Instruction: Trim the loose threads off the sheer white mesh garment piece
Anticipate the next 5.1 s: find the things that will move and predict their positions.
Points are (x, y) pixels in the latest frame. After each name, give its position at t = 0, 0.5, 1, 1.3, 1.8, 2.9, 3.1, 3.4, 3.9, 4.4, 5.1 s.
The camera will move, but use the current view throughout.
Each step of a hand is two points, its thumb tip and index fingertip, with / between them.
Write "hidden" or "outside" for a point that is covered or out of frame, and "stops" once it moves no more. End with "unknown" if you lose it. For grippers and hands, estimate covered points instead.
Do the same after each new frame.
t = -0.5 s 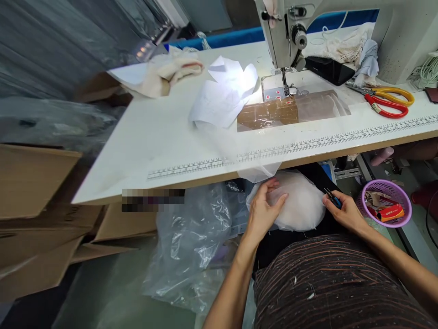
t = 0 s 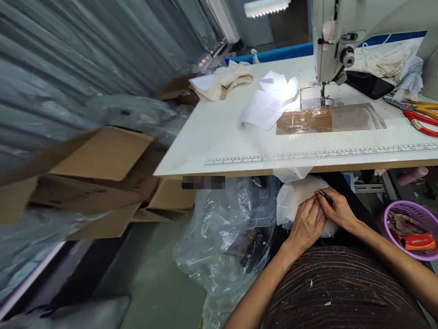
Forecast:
sheer white mesh piece: (301, 206) (301, 210) (285, 218) (286, 229) (280, 227) (285, 234) (287, 234) (289, 234) (292, 244) (290, 239) (294, 233)
blue-handled thread snips: (326, 197) (331, 201) (306, 208) (306, 215) hidden (310, 211) (312, 210) (314, 219) (313, 222) (316, 218) (318, 216)
left hand: (324, 213)/(325, 198) (279, 188)/(285, 184) (287, 208)/(283, 210) (286, 218)/(288, 205) (283, 213)/(287, 212) (278, 207)/(277, 208) (280, 207)/(278, 208) (278, 215)/(277, 216) (297, 226)/(301, 224) (296, 228)/(294, 223) (301, 223)/(286, 209)
right hand: (319, 196)/(312, 196) (320, 197)/(315, 196) (290, 215)/(287, 196) (287, 219)/(292, 225) (284, 201)/(288, 216) (304, 188)/(290, 216) (303, 192)/(293, 216) (296, 253)/(294, 220) (303, 228)/(292, 219) (300, 221)/(302, 226) (306, 212)/(309, 228)

